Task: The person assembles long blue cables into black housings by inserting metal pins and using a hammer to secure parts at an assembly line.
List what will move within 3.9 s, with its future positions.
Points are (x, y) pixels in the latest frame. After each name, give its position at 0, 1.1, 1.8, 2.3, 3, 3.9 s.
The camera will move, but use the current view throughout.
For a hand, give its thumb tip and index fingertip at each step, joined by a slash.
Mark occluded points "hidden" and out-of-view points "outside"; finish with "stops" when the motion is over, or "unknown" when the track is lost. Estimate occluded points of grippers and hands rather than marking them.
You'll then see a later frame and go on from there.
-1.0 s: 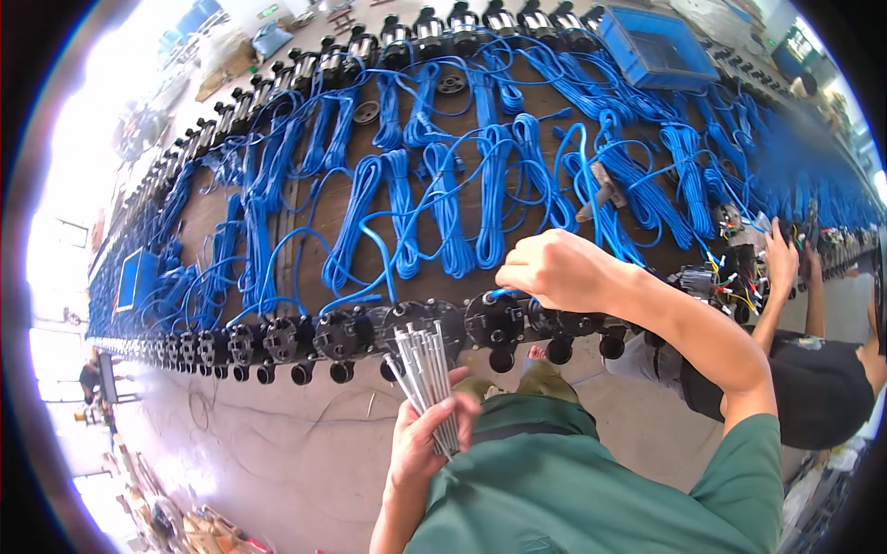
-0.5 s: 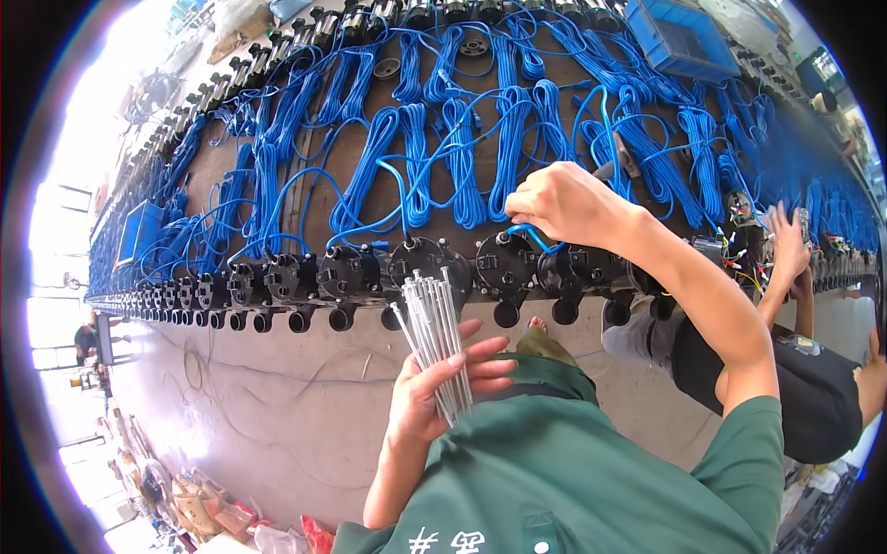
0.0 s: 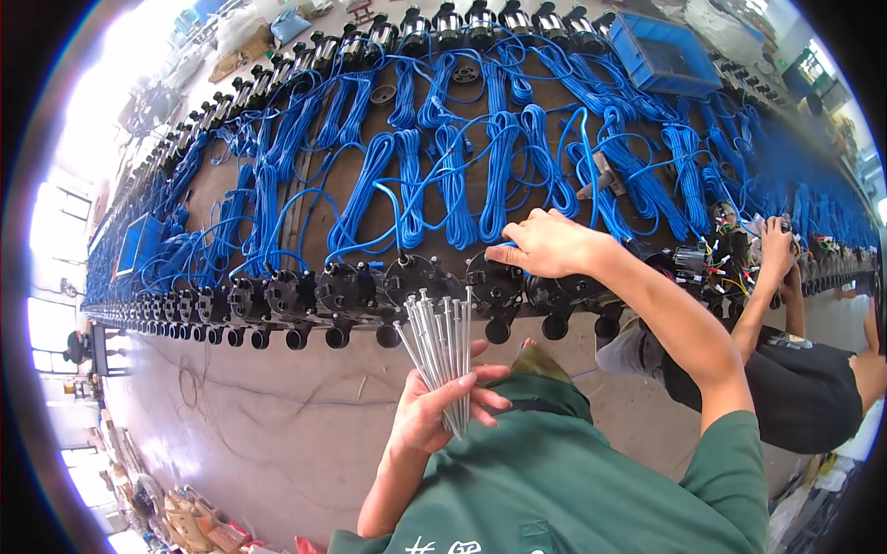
bundle of long metal pins: (443, 360) (454, 351) (459, 342) (470, 341) (496, 358) (485, 346)
long metal pin: hidden (579, 319) (605, 300) (622, 288) hidden hidden
left hand: (468, 376)/(476, 341) (472, 382)/(490, 374) (477, 369)/(496, 361) (490, 366)/(509, 358) (512, 391)/(530, 377) (500, 371)/(519, 356)
right hand: (493, 256)/(522, 246) (609, 297)/(614, 294) (591, 309)/(595, 284) (641, 275)/(647, 270) (508, 367)/(528, 272) (542, 303)/(537, 295)

